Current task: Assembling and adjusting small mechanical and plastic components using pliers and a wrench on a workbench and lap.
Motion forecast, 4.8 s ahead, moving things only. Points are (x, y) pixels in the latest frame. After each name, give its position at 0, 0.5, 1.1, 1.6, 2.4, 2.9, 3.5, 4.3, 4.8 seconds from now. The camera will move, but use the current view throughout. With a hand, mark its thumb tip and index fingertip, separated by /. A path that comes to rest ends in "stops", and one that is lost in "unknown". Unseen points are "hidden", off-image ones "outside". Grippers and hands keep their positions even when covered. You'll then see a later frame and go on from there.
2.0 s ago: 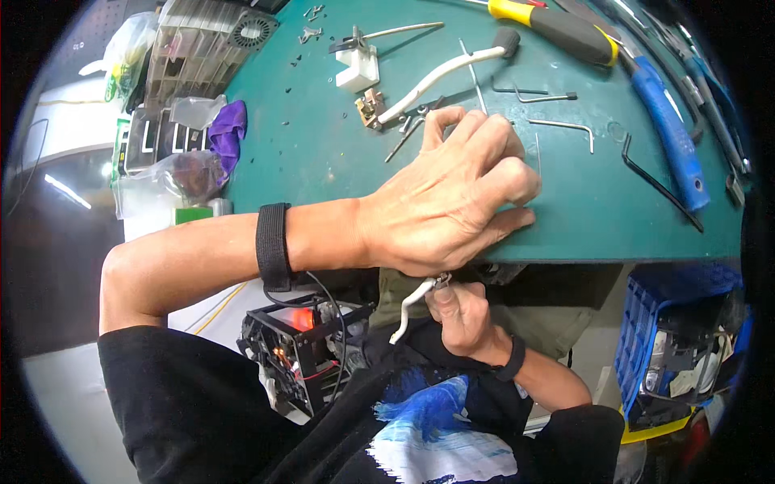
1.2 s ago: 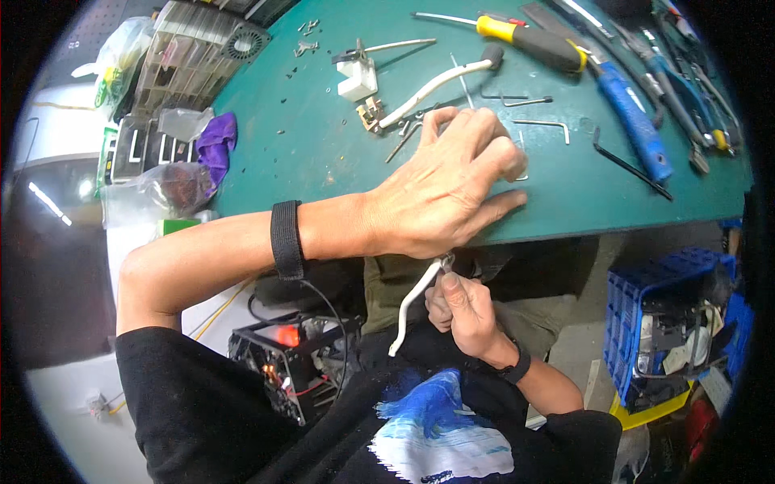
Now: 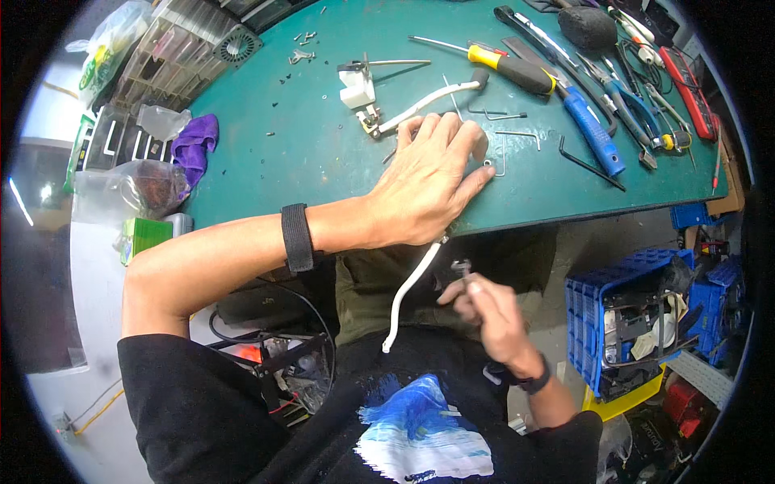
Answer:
small silver open-end wrench: (466, 278) (503, 243) (507, 256) (489, 219) (483, 235) (472, 244) (476, 255) (474, 263) hidden
bent white tube: (401, 293) (409, 289) (415, 285) (416, 283) (390, 283) (380, 262) (381, 266) (408, 265) (407, 266)
left hand: (490, 174)/(475, 151) (491, 167)/(482, 142) (490, 164)/(483, 138) (491, 162)/(482, 134) (501, 189)/(496, 161) (487, 190)/(488, 168) (494, 202)/(501, 185) (506, 203)/(506, 190) (505, 211)/(501, 195)
right hand: (472, 283)/(450, 300) (515, 256)/(522, 244) (521, 253)/(518, 251) (508, 193)/(497, 211) (513, 208)/(499, 228) (502, 227)/(493, 234) (505, 242)/(493, 250) (488, 259)/(471, 287) (473, 258)/(467, 275)

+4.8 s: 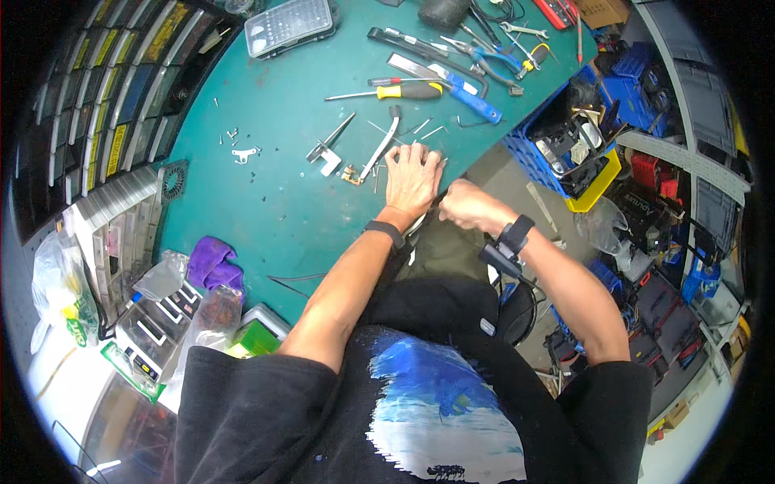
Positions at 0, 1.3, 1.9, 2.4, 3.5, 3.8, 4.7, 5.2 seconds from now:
small silver open-end wrench: hidden (439, 214) (440, 208) (436, 208) (416, 219) (412, 220) (440, 209) (460, 196)
bent white tube: (415, 226) (411, 229) (409, 231) (410, 230) (437, 197) (447, 190) (414, 246) (414, 244)
right hand: (445, 206)/(449, 216) (444, 225)/(434, 229) (452, 209)/(448, 217) (445, 205)/(442, 216) (406, 224)/(394, 226) (403, 225)/(396, 231) (457, 214)/(456, 210) (457, 211)/(451, 217)

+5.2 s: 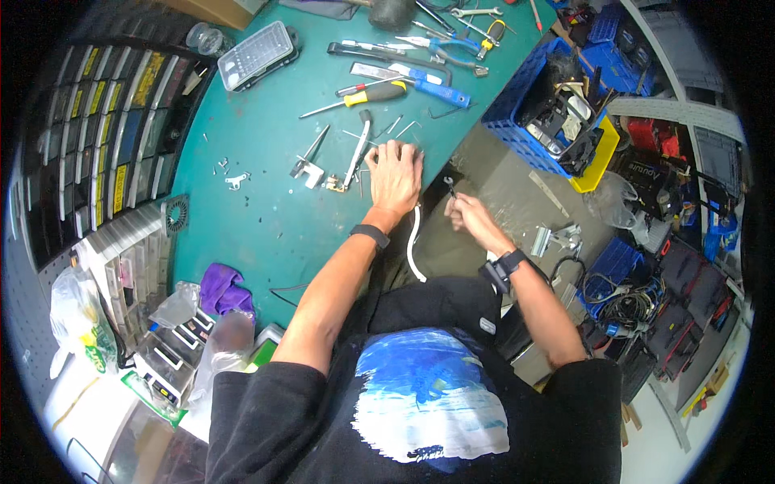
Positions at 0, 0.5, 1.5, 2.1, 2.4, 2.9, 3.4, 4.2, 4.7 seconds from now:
small silver open-end wrench: (452, 190) (442, 197) (513, 177) (579, 170) (607, 168) (642, 166) (641, 158) (626, 154) (619, 152)
bent white tube: (411, 244) (418, 244) (505, 218) (598, 159) hidden hidden hidden (633, 167) (622, 169)
small brass valve block: hidden hidden (489, 186) (589, 157) (610, 159) (638, 162) (632, 152) (625, 141) (611, 145)
left hand: (420, 158)/(412, 151) (422, 162)/(413, 154) (489, 195)/(476, 179) (592, 156)/(578, 160) (623, 158)/(612, 166) (644, 156)/(635, 153) (635, 145)/(626, 157) (634, 140)/(624, 135) (616, 148)/(609, 140)
right hand: (451, 206)/(447, 213) (426, 201)/(422, 204) (502, 185)/(492, 187) (592, 165)/(575, 158) (628, 168)/(614, 166) (645, 168)/(635, 164) (643, 158)/(633, 153) (630, 148)/(621, 146) (617, 148)/(610, 146)

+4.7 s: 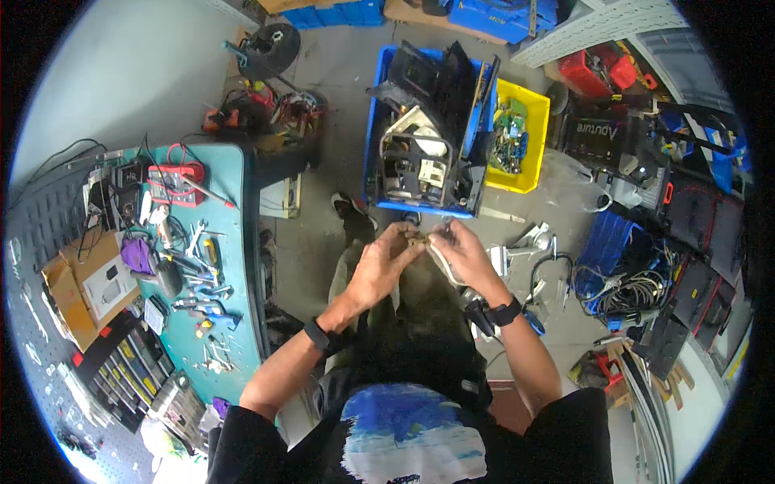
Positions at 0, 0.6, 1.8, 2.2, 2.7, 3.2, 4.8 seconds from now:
small silver open-end wrench: (446, 232) (451, 234) (477, 227) (475, 227) (472, 231) (465, 229) (468, 192)
bent white tube: (446, 266) hidden (459, 246) (457, 247) (456, 249) (451, 246) (446, 219)
small brass valve block: (418, 240) (414, 240) (421, 211) (425, 207) hidden hidden hidden
left hand: (420, 247)/(415, 232) (408, 241)/(408, 239) (415, 219)/(420, 203) (421, 223)/(418, 204) (410, 198)/(411, 202) (410, 194)/(411, 191) (396, 210)/(402, 209)
right hand: (433, 237)/(430, 230) (430, 235)/(428, 233) (461, 231)/(456, 229) (460, 232)/(455, 230) (456, 237)/(453, 235) (450, 234)/(446, 233) (453, 198)/(448, 195)

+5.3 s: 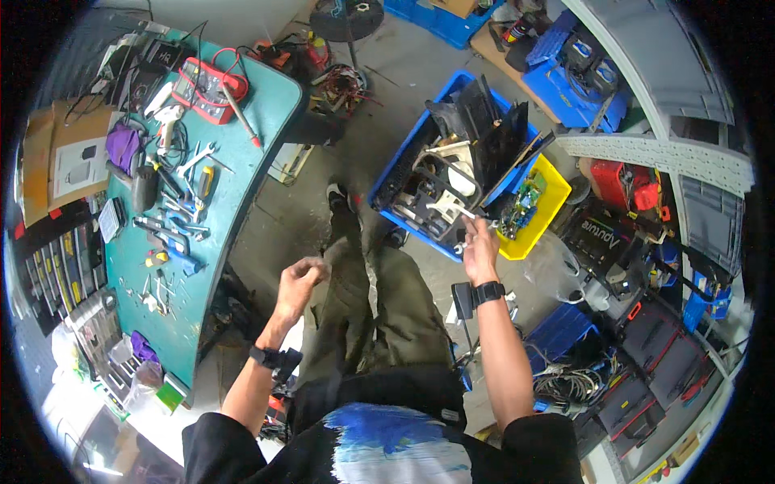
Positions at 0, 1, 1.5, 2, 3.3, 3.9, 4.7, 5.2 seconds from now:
small silver open-end wrench: (464, 247) hidden hidden hidden (166, 293) hidden hidden (216, 322)
white tube with black cap and brass fitting: (160, 294) (160, 294) (160, 294) (136, 316) (159, 297) (171, 305) (211, 305) (204, 310)
left hand: (319, 268)/(325, 270) (193, 309)/(192, 305) (176, 295)/(173, 291) (138, 317)/(143, 307) (170, 332)/(174, 316) (195, 346)/(192, 333) (161, 329)/(160, 323) (193, 334)/(194, 330)
right hand: (476, 217)/(478, 218) (475, 279)/(476, 285) (446, 264)/(449, 270) (226, 254)/(232, 244) (170, 311)/(176, 305) (190, 327)/(195, 318) (210, 329)/(211, 323) (208, 326)/(214, 323)

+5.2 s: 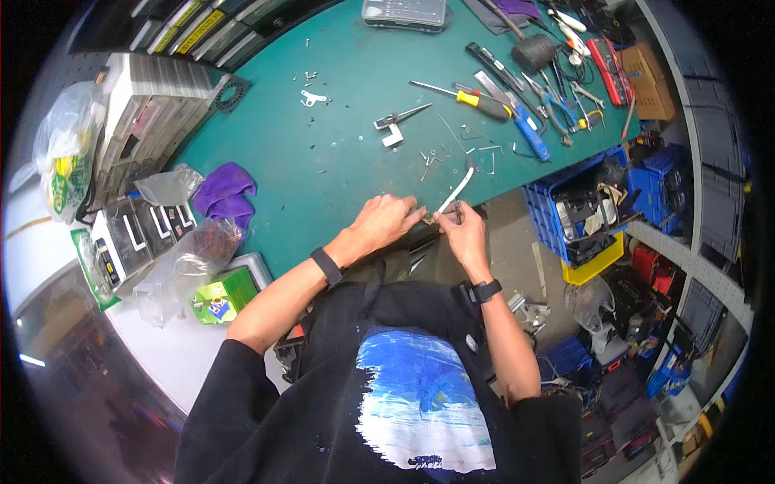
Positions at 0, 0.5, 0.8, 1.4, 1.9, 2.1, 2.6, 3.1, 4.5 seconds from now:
small silver open-end wrench: (458, 214) (461, 233) (445, 232) (453, 227) (467, 182) (457, 179) (479, 193) (456, 230) (455, 222)
white tube with black cap and brass fitting: (454, 194) (453, 196) (455, 193) (461, 196) (437, 186) (424, 185) (430, 188) (425, 191) (426, 197)
left hand: (421, 212)/(408, 209) (429, 214)/(416, 213) (428, 214)/(420, 209) (433, 217)/(427, 207) (437, 221)/(426, 207) (436, 223)/(429, 206) (436, 223)/(437, 199) (435, 216)/(434, 199) (436, 215)/(434, 196)
right hand: (438, 214)/(444, 214) (463, 236)/(460, 237) (451, 240)/(446, 248) (458, 229)/(463, 242) (449, 197)/(460, 200) (443, 198)/(455, 197) (475, 203)/(470, 214) (461, 237)/(458, 249) (460, 224)/(459, 234)

